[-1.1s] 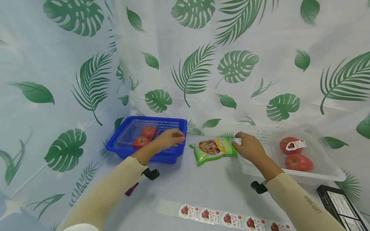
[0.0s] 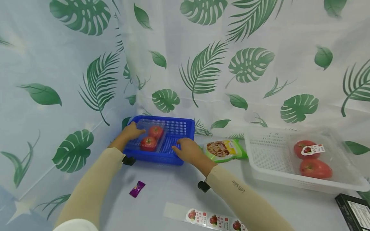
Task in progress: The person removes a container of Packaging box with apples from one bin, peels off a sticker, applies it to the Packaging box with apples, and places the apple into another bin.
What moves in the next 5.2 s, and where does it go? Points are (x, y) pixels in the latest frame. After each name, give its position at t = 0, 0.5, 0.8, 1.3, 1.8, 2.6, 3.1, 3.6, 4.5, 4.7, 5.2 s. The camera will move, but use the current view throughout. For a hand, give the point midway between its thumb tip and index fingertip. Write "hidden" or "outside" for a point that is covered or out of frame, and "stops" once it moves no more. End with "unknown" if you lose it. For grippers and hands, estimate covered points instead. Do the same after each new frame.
clear plastic box with two apples: (149, 137) (153, 137) (154, 137) (156, 137) (158, 133) (164, 127) (167, 134) (174, 144) (193, 158) (198, 160) (210, 167)
left hand: (146, 126) (148, 125) (148, 124) (150, 126) (151, 122) (153, 114) (153, 114) (160, 123) (173, 136) (175, 140) (185, 151)
right hand: (182, 145) (175, 146) (172, 148) (173, 148) (175, 141) (185, 135) (193, 140) (205, 148) (227, 157) (232, 157) (246, 160)

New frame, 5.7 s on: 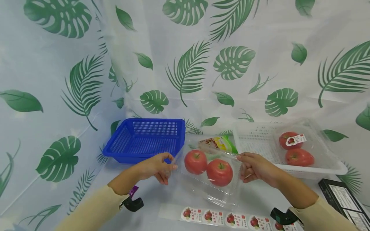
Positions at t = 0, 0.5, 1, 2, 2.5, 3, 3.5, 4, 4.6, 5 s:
clear plastic box with two apples: (208, 171) (210, 180) (209, 180) (209, 176) (208, 175) stops
strip of apple stickers: (225, 218) (225, 218) (225, 218) (225, 218) (225, 218) (225, 218) (225, 218) (225, 218) (224, 218) (216, 215)
apple label sticker: (191, 214) (191, 214) (191, 214) (191, 214) (191, 214) (191, 214) (191, 214) (191, 214) (191, 214) (203, 213)
left hand: (182, 164) (185, 181) (185, 186) (189, 183) (189, 180) (189, 183) (185, 204) (183, 211) (193, 218) (202, 213)
right hand: (242, 159) (244, 161) (241, 167) (242, 167) (241, 166) (243, 165) (246, 171) (238, 174) (225, 190) (213, 206)

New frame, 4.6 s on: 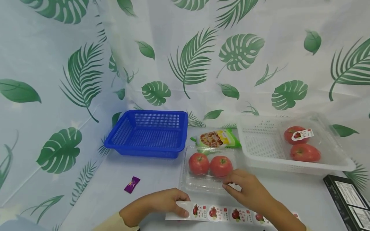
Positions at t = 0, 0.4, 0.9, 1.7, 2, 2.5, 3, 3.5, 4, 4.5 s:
strip of apple stickers: (227, 214) (219, 212) (224, 210) (224, 210) (224, 210) (221, 209) (222, 207) (228, 213) (228, 212) (224, 211)
apple label sticker: (197, 211) (205, 207) (206, 203) (207, 205) (208, 205) (210, 205) (212, 204) (214, 207) (216, 198) (215, 183)
left hand: (195, 212) (204, 208) (207, 205) (210, 205) (207, 204) (200, 206) (196, 202) (192, 211) (189, 197) (188, 170)
right hand: (228, 186) (216, 202) (212, 206) (213, 203) (214, 204) (219, 206) (221, 208) (225, 205) (225, 192) (223, 173)

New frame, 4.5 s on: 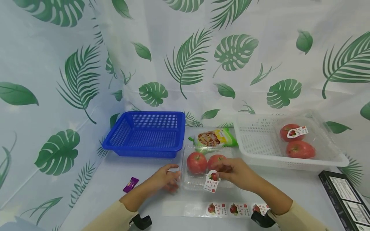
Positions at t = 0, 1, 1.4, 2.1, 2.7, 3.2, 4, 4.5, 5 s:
apple label sticker: (212, 181) (209, 163) stops
right hand: (220, 171) (214, 156) (215, 156) (214, 157) (215, 156) (216, 156) (212, 159) (214, 163) (217, 168)

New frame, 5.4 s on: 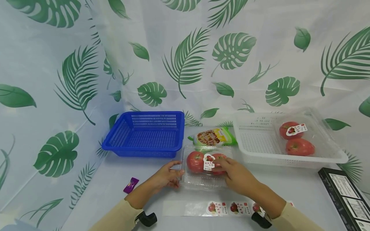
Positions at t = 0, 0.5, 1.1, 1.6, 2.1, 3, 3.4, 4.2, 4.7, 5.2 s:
clear plastic box with two apples: (207, 167) (207, 167) (207, 167) (207, 167) (207, 167) (210, 168) (212, 172) (213, 161) (212, 153) (215, 145)
apple label sticker: (209, 162) (209, 162) (209, 162) (209, 162) (209, 162) (210, 162) (211, 166) (212, 154) (211, 145) (212, 135)
left hand: (189, 166) (189, 166) (189, 166) (189, 167) (189, 167) (192, 177) (191, 174) (186, 154) (195, 150) (205, 145)
right hand: (225, 168) (224, 159) (219, 157) (222, 165) (232, 166) (241, 167) (243, 178) (241, 172) (238, 168) (239, 161)

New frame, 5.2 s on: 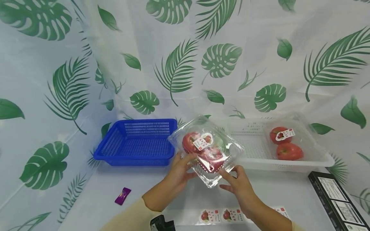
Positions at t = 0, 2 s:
clear plastic box with two apples: (205, 151) (227, 130)
clear plastic box with two apples: (288, 141) (281, 138)
apple label sticker: (203, 141) (229, 121)
left hand: (196, 151) (220, 122)
right hand: (230, 166) (314, 137)

